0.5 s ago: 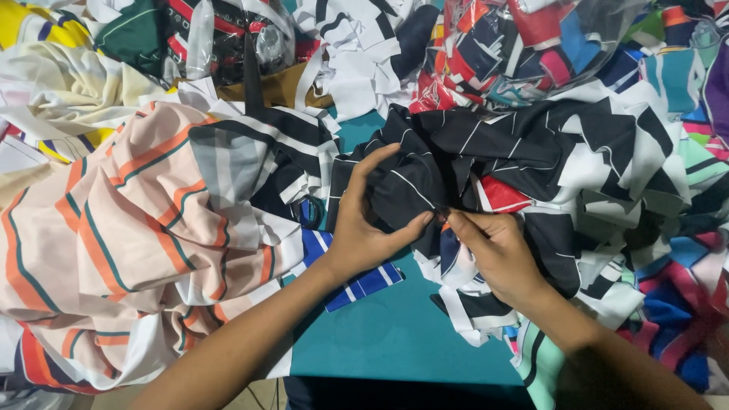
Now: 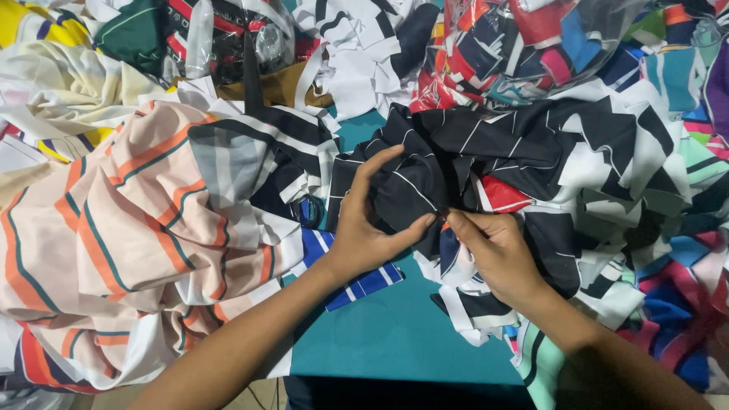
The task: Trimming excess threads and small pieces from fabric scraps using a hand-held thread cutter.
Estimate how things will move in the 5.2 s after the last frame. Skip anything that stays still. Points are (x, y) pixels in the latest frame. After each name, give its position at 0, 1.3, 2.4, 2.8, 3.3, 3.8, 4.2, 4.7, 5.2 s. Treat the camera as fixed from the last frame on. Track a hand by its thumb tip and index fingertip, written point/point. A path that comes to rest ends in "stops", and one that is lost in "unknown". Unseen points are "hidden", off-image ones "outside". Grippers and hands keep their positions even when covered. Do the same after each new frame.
orange thread cutter: (447, 223) (447, 225) (447, 224) (448, 225) (447, 224) (447, 224) (452, 220) (463, 207) (482, 208)
left hand: (424, 217)/(389, 146) (435, 227)/(425, 168) (432, 229)/(427, 161) (434, 231)/(429, 162) (435, 233)/(433, 162) (434, 234)/(433, 162) (422, 204)/(415, 145) (417, 198)/(399, 141) (417, 200)/(404, 139)
right hand: (456, 217)/(452, 232) (454, 215)/(466, 252) (454, 221)/(456, 246) (456, 223)/(452, 242) (457, 224)/(446, 237) (457, 226)/(441, 231) (460, 216)/(442, 230) (464, 208)/(454, 236) (454, 211)/(458, 213)

